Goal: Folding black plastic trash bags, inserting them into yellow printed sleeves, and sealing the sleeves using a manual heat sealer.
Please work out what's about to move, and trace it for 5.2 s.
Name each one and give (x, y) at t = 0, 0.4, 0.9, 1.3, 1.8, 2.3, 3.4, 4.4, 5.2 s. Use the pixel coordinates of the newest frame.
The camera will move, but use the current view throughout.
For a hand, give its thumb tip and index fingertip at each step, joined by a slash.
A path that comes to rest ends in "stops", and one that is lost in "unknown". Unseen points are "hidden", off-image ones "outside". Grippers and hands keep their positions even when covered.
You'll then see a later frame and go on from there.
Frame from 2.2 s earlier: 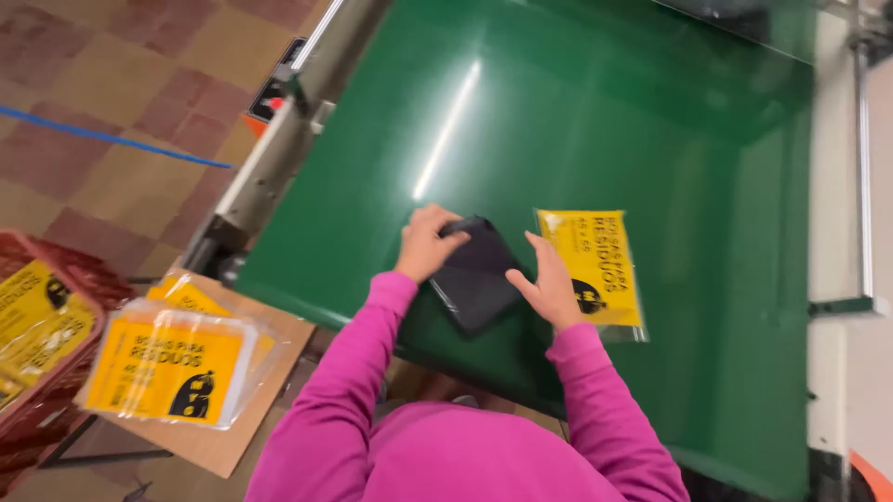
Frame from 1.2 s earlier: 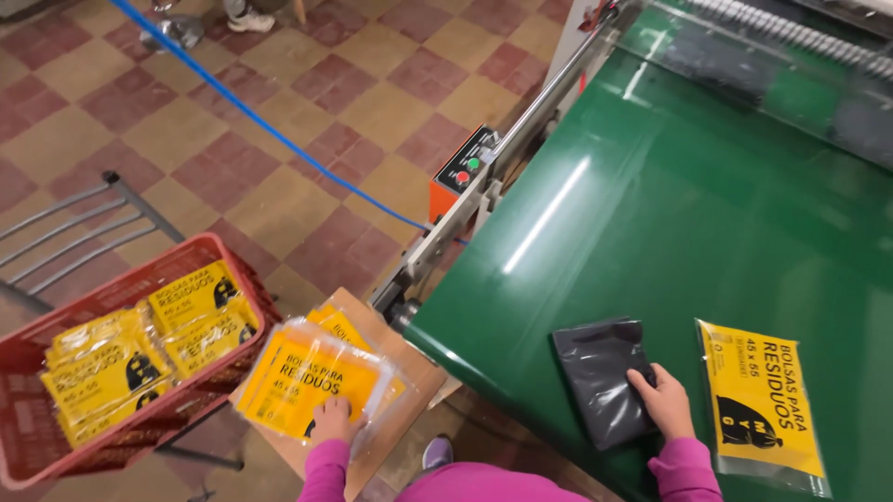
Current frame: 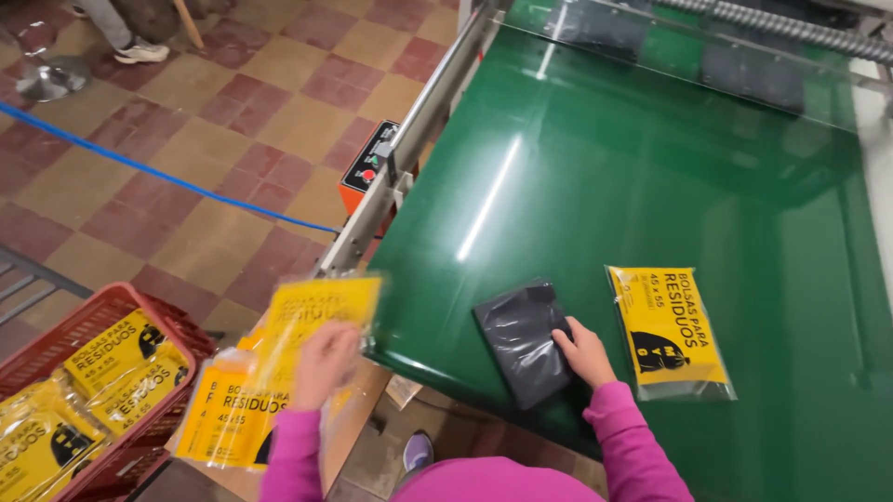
folded black trash bag: (527, 343) (585, 415) (590, 389) (528, 395) (532, 376) (535, 388) hidden hidden hidden
filled yellow printed sleeve: (667, 328) (667, 328) (667, 328) (667, 328) (667, 328) (667, 328) (667, 328) (740, 288) hidden
yellow printed sleeve: (318, 335) (545, 286) (551, 290) (548, 302) (538, 300) (541, 328) (691, 322) (732, 344) outside
left hand: (350, 339)/(354, 335) (542, 321)/(536, 318) (548, 315)/(541, 313) (566, 335)/(561, 330) (498, 308)/(487, 285) (491, 346)/(487, 340) (687, 330)/(681, 312) (712, 376)/(713, 333) outside
right hand: (555, 331)/(559, 325) (620, 410)/(611, 392) (624, 401)/(620, 386) (555, 377)/(557, 363) (562, 322)/(561, 323) (574, 359)/(572, 368) (730, 377)/(729, 384) (792, 380)/(794, 382) outside

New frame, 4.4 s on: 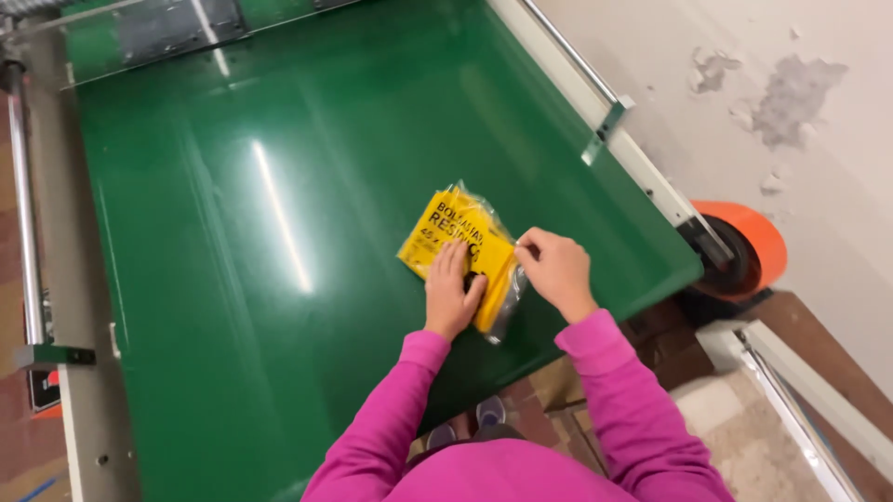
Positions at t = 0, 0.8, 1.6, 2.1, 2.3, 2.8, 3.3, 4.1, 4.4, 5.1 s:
filled yellow printed sleeve: (444, 198) hidden (760, 454) (751, 439) (752, 438) (781, 437) (771, 437) stops
yellow printed sleeve: (465, 255) outside outside stops
white heat sealer arm with black grip: (816, 397) (816, 397) (816, 397) (816, 397) (816, 397) outside (875, 458) (864, 460) stops
left hand: (484, 278)/(461, 244) (727, 485)/(734, 470) (779, 399)/(757, 393) (772, 380)/(749, 375) (774, 380)/(752, 374) (824, 499)/(826, 447) outside/(830, 445) (824, 468)/(812, 415) (821, 469)/(806, 411) (813, 471)/(794, 408)
right hand: (517, 248)/(520, 247) outside outside outside outside outside outside outside stops

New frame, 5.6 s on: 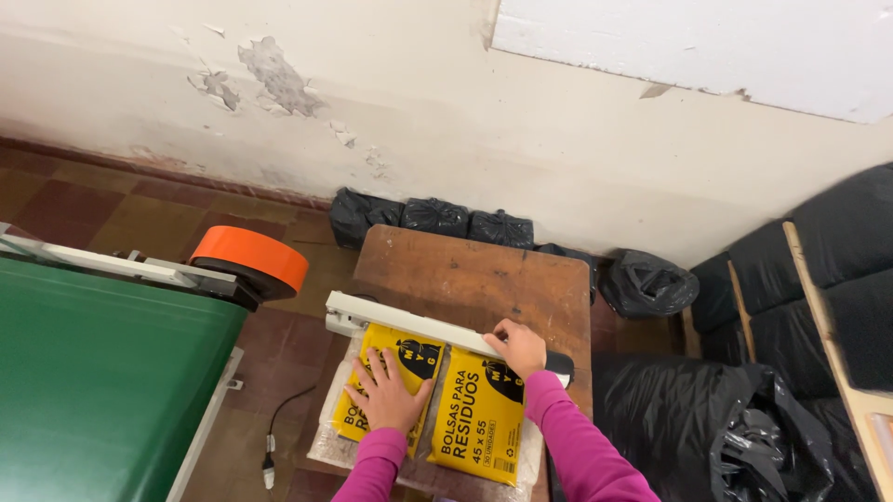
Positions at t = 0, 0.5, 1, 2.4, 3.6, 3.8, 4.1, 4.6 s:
filled yellow printed sleeve: (389, 386) (388, 387) (390, 383) (401, 420) outside outside outside outside
yellow printed sleeve: (479, 414) (479, 414) (479, 414) (490, 426) outside outside outside outside
left hand: (429, 382)/(383, 349) (427, 384)/(380, 352) (420, 380)/(374, 351) (386, 411)/(377, 399) outside outside outside outside
right hand: (485, 336)/(497, 335) (485, 337)/(497, 335) (486, 337)/(498, 336) (508, 407)/(504, 402) outside outside outside outside

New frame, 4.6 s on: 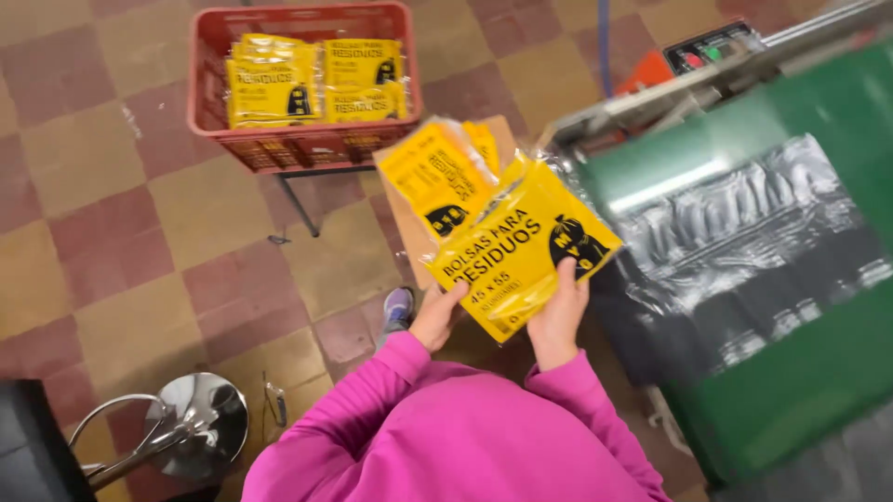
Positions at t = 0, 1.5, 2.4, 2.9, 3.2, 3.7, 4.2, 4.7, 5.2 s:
glossy black trash bag: (739, 265) (722, 254) (838, 232) (806, 219) (832, 211) (781, 244) (825, 230) (805, 220) (770, 228)
left hand: (466, 284)/(469, 267) (565, 226)/(563, 227) (719, 182)/(690, 185) (710, 170)/(703, 167) (632, 219)/(601, 221) (622, 246)/(613, 228) (693, 182)/(695, 189) (761, 191)/(784, 159) (739, 183)/(732, 175)
right hand: (567, 259)/(569, 244) (635, 366)/(627, 352) (772, 342)/(758, 331) (841, 291)/(836, 291) (709, 381)/(689, 388) (652, 372)/(636, 353) (783, 341)/(771, 321) (840, 264)/(860, 260) (823, 243)/(846, 239)

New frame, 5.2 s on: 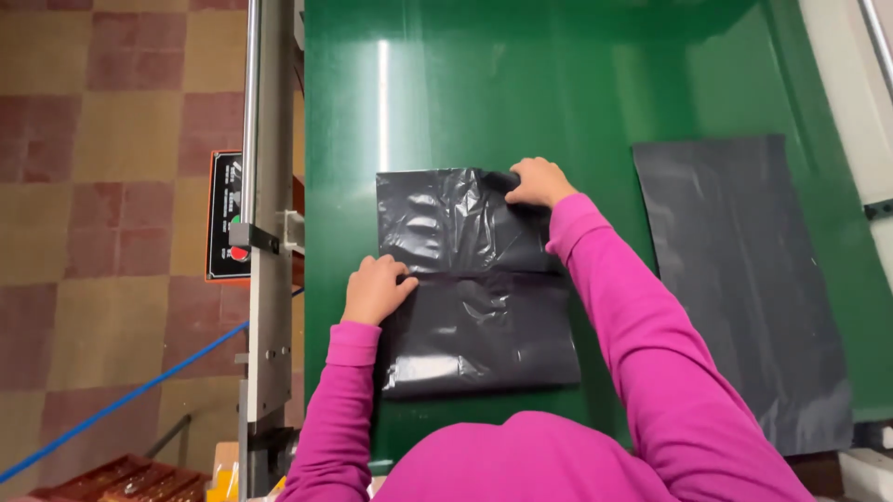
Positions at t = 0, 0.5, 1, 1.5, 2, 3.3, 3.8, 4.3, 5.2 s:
glossy black trash bag: (474, 283) (472, 333) (482, 341) (495, 355) (527, 349) stops
black trash bag: (739, 290) (739, 290) (739, 290) (739, 290) (739, 290) (704, 265) (691, 275) (719, 314) (721, 320)
left hand: (414, 280)/(403, 276) (372, 284)/(371, 275) (480, 338)/(478, 295) (445, 411)/(436, 402) (482, 328)/(463, 327) (676, 270)/(658, 263) (659, 268)/(641, 266) (644, 271)/(633, 268) (718, 370)/(698, 310)
right hand: (508, 199)/(512, 173) (549, 350)/(541, 326) (460, 338)/(473, 293) (472, 433)/(471, 384) (570, 390)/(553, 379) (794, 296)/(795, 286) (739, 202)/(743, 180) (847, 340)/(844, 327) (789, 301)/(832, 269)

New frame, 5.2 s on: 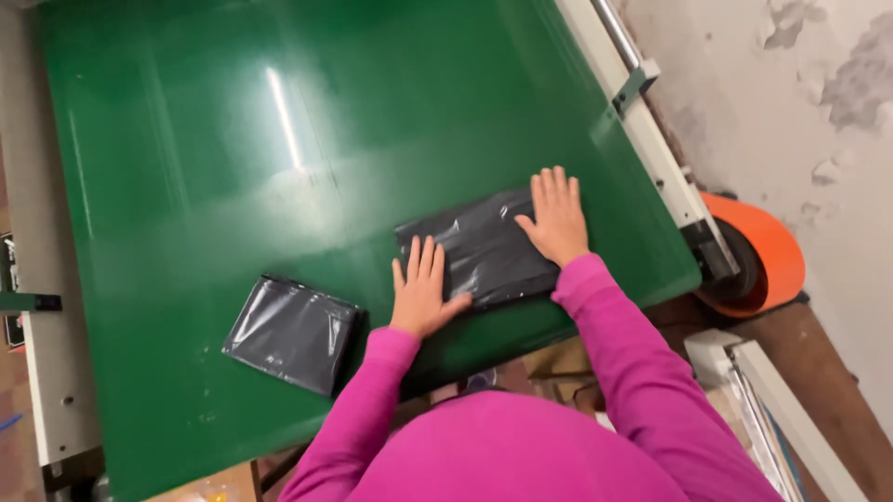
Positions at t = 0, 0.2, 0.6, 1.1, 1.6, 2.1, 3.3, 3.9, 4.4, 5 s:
black trash bag: (481, 251) (493, 253) (522, 273) (536, 303) (444, 305) (454, 296) (502, 333) (494, 323) (456, 333) (448, 329)
yellow printed sleeve: outside outside outside outside outside outside (403, 224) (403, 224) (410, 230) (424, 255)
left hand: (468, 300)/(437, 249) (451, 328)/(445, 321) (464, 235)/(479, 262) (512, 269)/(502, 251) (262, 500)/(264, 488) outside (441, 284)/(436, 271) (437, 261)/(435, 256) (455, 289)/(449, 281) (396, 320)/(393, 316)
right hand: (518, 215)/(538, 174) (480, 324)/(472, 284) (538, 325)/(531, 312) (561, 271)/(594, 219) (454, 282)/(478, 273) (470, 293)/(486, 278) (535, 327)/(526, 308) (523, 323)/(519, 308) (474, 302)/(479, 290) (490, 286)/(497, 297)

